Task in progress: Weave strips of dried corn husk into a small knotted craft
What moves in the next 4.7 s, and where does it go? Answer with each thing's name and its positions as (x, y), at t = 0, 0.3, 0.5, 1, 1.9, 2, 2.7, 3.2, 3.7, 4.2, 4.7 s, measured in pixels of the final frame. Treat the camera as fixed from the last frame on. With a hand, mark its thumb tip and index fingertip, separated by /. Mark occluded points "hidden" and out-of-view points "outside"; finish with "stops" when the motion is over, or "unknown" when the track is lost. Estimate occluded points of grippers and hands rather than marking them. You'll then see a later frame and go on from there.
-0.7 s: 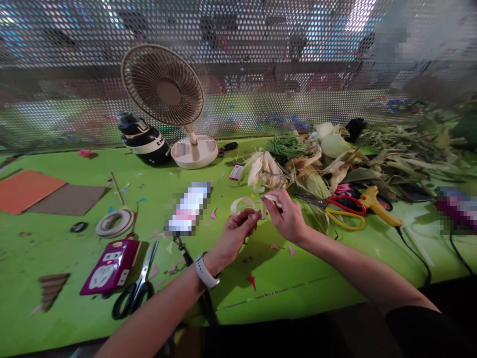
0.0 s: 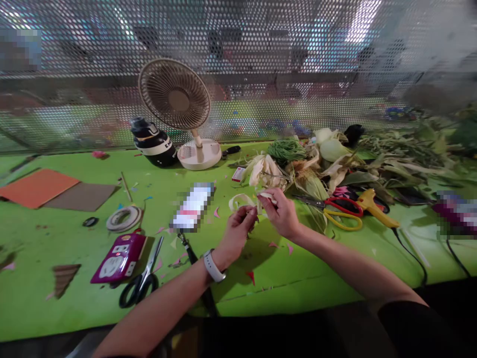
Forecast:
left hand: (258, 212)/(257, 211) (261, 214)/(260, 214) (261, 215)/(260, 213) (260, 218)/(259, 215) (264, 219)/(263, 216) (264, 220)/(263, 215) (263, 220)/(261, 211) (268, 222)/(265, 216) (266, 223)/(265, 219) (265, 222)/(261, 220) (251, 209)/(248, 211)
right hand: (261, 198)/(260, 196) (262, 197)/(261, 197) (262, 200)/(260, 197) (264, 196)/(264, 196) (264, 199)/(264, 198) (263, 202)/(264, 202) (263, 212)/(266, 215) (264, 203)/(265, 203) (260, 203)/(260, 202) (259, 203)/(258, 203) (255, 209)/(253, 201)

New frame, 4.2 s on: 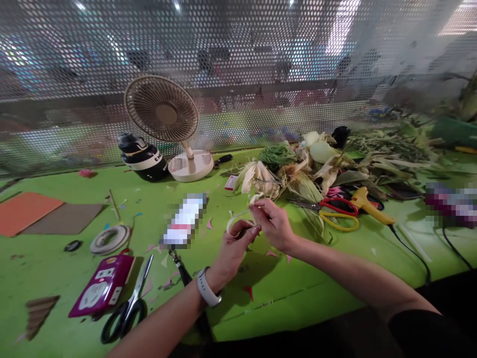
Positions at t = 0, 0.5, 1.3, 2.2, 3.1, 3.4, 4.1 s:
pale knotted corn husk strips: (250, 215) (242, 208) (247, 216) (246, 210) (250, 210) (251, 213) (255, 211)
left hand: (259, 230)/(255, 228) (244, 217)/(242, 220) (251, 222)/(249, 220) (245, 219)/(242, 213) (248, 216)/(245, 217) (254, 220)/(252, 221) (250, 222)/(255, 213)
right hand: (252, 210)/(251, 211) (248, 217)/(246, 209) (250, 222)/(245, 220) (254, 213)/(254, 213) (260, 201)/(255, 202) (250, 219)/(247, 221) (256, 204)/(252, 203)

